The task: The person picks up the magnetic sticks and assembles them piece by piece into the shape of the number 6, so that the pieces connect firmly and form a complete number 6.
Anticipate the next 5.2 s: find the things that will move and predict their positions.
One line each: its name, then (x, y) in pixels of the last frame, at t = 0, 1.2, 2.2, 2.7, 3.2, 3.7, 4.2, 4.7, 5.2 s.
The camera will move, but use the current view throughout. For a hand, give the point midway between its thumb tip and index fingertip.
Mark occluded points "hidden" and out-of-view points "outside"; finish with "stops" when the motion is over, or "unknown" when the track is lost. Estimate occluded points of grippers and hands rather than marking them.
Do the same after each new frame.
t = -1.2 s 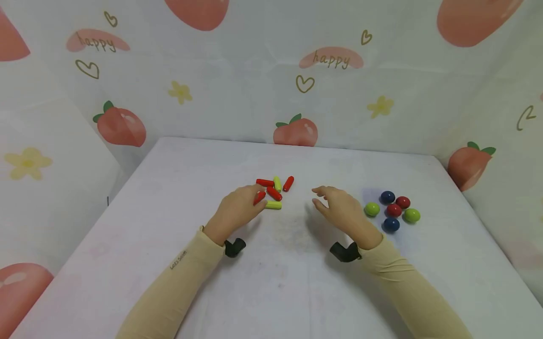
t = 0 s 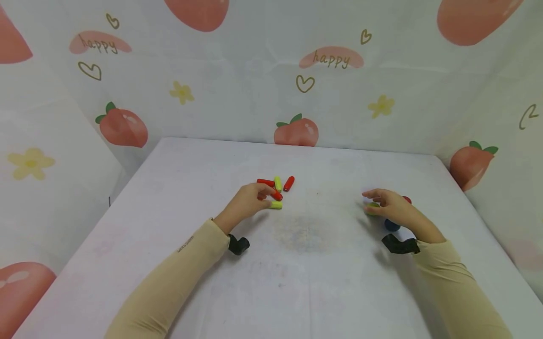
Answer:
yellow magnetic stick: (275, 204) (278, 205) (297, 211) stops
green magnetic ball: (372, 207) (369, 209) (369, 208) (369, 208) (369, 209) (368, 209) (369, 209) (351, 200) (330, 197)
left hand: (271, 200) (273, 207) (293, 212) (294, 214) stops
right hand: (362, 203) (364, 211) (363, 212) (364, 212) (363, 212) (363, 212) (363, 212) (347, 200) (328, 195)

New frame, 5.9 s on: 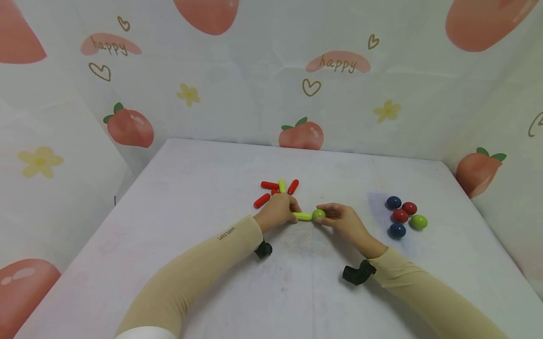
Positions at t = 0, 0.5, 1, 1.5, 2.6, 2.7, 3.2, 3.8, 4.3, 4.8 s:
right hand: (316, 214) (315, 215) (315, 215) (314, 215) (339, 199) (348, 197) (386, 207) (390, 219) (385, 230) (383, 238)

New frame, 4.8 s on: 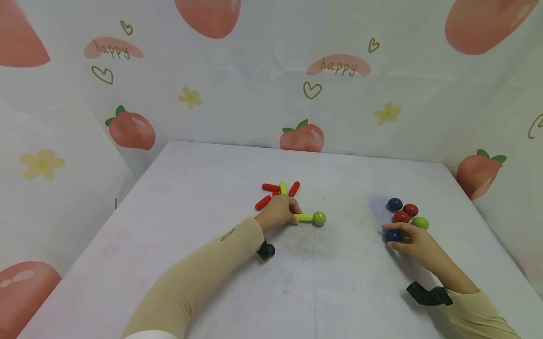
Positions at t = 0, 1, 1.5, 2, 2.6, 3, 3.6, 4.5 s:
blue magnetic ball: (393, 236) (373, 224) (333, 218) (311, 230) (306, 238) stops
right hand: (385, 239) (364, 225) (326, 219) (305, 232) (300, 240) stops

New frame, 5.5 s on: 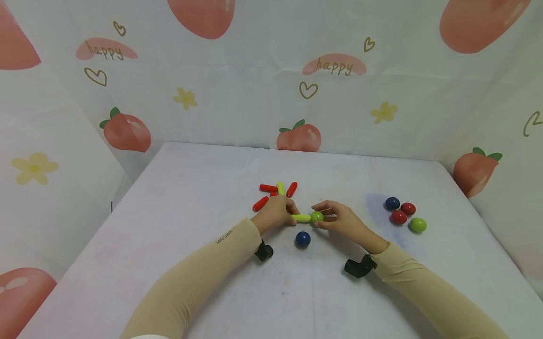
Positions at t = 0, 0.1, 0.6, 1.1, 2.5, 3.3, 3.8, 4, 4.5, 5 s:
blue magnetic ball: (303, 239) (303, 239) (303, 239) (303, 239) (302, 236) (282, 215) (286, 216) stops
left hand: (296, 221) (296, 221) (296, 221) (296, 213) (303, 237) (280, 215) stops

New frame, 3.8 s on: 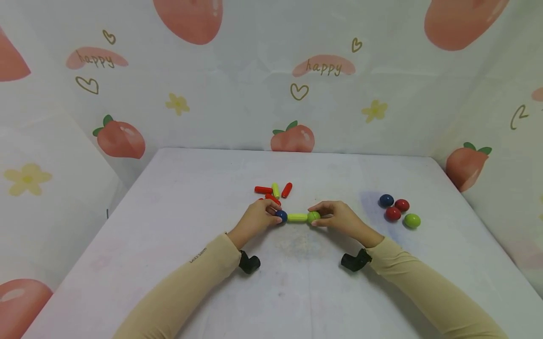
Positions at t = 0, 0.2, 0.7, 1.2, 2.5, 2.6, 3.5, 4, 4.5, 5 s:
red magnetic stick: (255, 205) (255, 205) (255, 205) (255, 205) (255, 205) (255, 205) (258, 204) (263, 203) (268, 218) (278, 241)
left hand: (279, 217) (279, 217) (279, 217) (279, 217) (256, 191) (256, 196) (258, 204) (262, 202) (268, 217) (278, 239)

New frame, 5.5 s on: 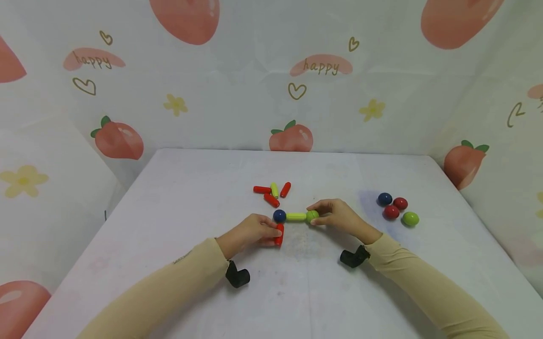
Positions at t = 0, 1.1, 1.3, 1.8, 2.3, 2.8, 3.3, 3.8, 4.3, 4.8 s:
right hand: (307, 218) (307, 218) (307, 218) (306, 217) (307, 217) (310, 215) (348, 194) (382, 195) (385, 203) (376, 220)

